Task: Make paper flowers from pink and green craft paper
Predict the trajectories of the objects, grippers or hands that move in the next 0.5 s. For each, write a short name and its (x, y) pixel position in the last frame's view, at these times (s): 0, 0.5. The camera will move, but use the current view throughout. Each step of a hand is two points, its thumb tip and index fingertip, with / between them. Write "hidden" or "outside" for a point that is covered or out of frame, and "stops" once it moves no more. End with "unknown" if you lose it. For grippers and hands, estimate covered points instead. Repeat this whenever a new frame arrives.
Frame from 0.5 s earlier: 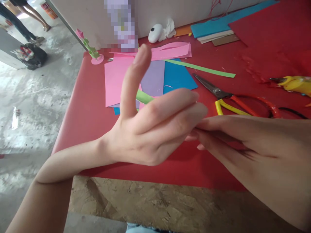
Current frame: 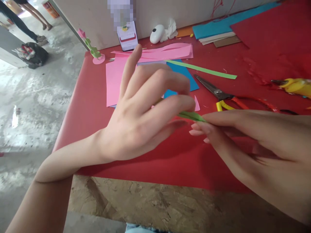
left hand: (175, 116)/(185, 109) (169, 107)/(180, 115)

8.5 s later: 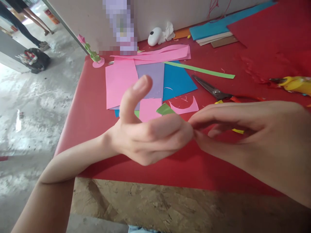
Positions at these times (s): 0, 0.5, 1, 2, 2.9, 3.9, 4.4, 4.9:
rolled green paper stem: (166, 110) hidden hidden (181, 116) (194, 127) (199, 140) (197, 140) (185, 132)
right hand: (194, 126)/(187, 131) (194, 122)/(187, 131) (189, 124)/(182, 133) (197, 125)/(193, 120) (182, 119)/(181, 121) (187, 125)/(186, 132) unknown

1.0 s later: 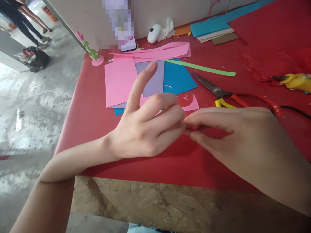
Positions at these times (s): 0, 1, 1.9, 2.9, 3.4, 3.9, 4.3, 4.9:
rolled green paper stem: hidden (181, 114) (194, 125) (199, 138) (197, 138) (185, 131) (186, 130) (188, 125)
left hand: (177, 118)/(169, 131) (178, 120)/(191, 108) (176, 112)/(183, 114) (177, 116)/(174, 127) (182, 111)/(180, 125) (176, 115)/(179, 128) (180, 117)/(178, 121) (175, 122)/(172, 123)
right hand: (189, 122)/(182, 131) (197, 123)/(193, 118) (182, 117)/(181, 119) (187, 123)/(186, 130) unknown

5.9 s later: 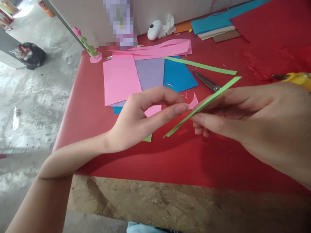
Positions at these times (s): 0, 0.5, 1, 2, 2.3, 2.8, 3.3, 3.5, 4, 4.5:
rolled green paper stem: (203, 105) (195, 103) (187, 112) (192, 114) (190, 112) (194, 124) (195, 133) (195, 130) (196, 133) (193, 135)
left hand: (188, 107)/(187, 115) (195, 116)/(189, 114) (199, 124)/(197, 118) (192, 124)/(192, 121) (192, 121)/(190, 120) (195, 132)/(195, 132) (197, 141)/(202, 141) (197, 137)/(198, 139) (195, 145)/(199, 145) (193, 142)/(194, 144)
right hand: (191, 113)/(184, 114) (191, 111)/(188, 115) (191, 113)/(189, 120) (190, 122)/(188, 123) (195, 113)/(191, 117) (199, 115)/(189, 118) (194, 132)/(195, 135) (194, 130)/(194, 134) (194, 128)/(189, 128) (196, 120)/(199, 135)

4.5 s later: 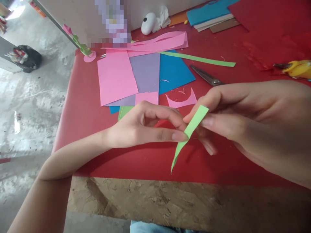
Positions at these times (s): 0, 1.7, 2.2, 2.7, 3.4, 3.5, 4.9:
rolled green paper stem: (188, 133) (176, 111) (185, 116) (179, 110) (193, 94) (202, 87) (206, 101)
left hand: (188, 140)/(189, 142) (183, 115)/(180, 123) (175, 115)/(177, 119) (174, 111)/(174, 112) (175, 110)/(181, 101) (173, 104)/(179, 102) (188, 111)/(189, 119)

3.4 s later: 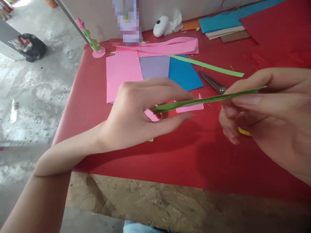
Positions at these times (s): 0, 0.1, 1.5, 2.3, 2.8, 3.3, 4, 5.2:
rolled green paper stem: (209, 100) (220, 94) (226, 108) (233, 109) (225, 112) (230, 115) (230, 106) (241, 104)
left hand: (191, 114)/(197, 105) (190, 108)/(196, 106) (206, 117)/(206, 124) (202, 126)/(205, 131) (203, 127)/(190, 138) (212, 125)/(189, 143) (205, 127)/(199, 140) (200, 120)/(193, 125)
right hand: (227, 95)/(233, 104) (237, 90)/(243, 102) (204, 110)/(204, 114) (200, 114)/(206, 112) (198, 114)/(205, 134) (194, 124)/(200, 115) (197, 112)/(217, 144) (199, 113)/(215, 143)

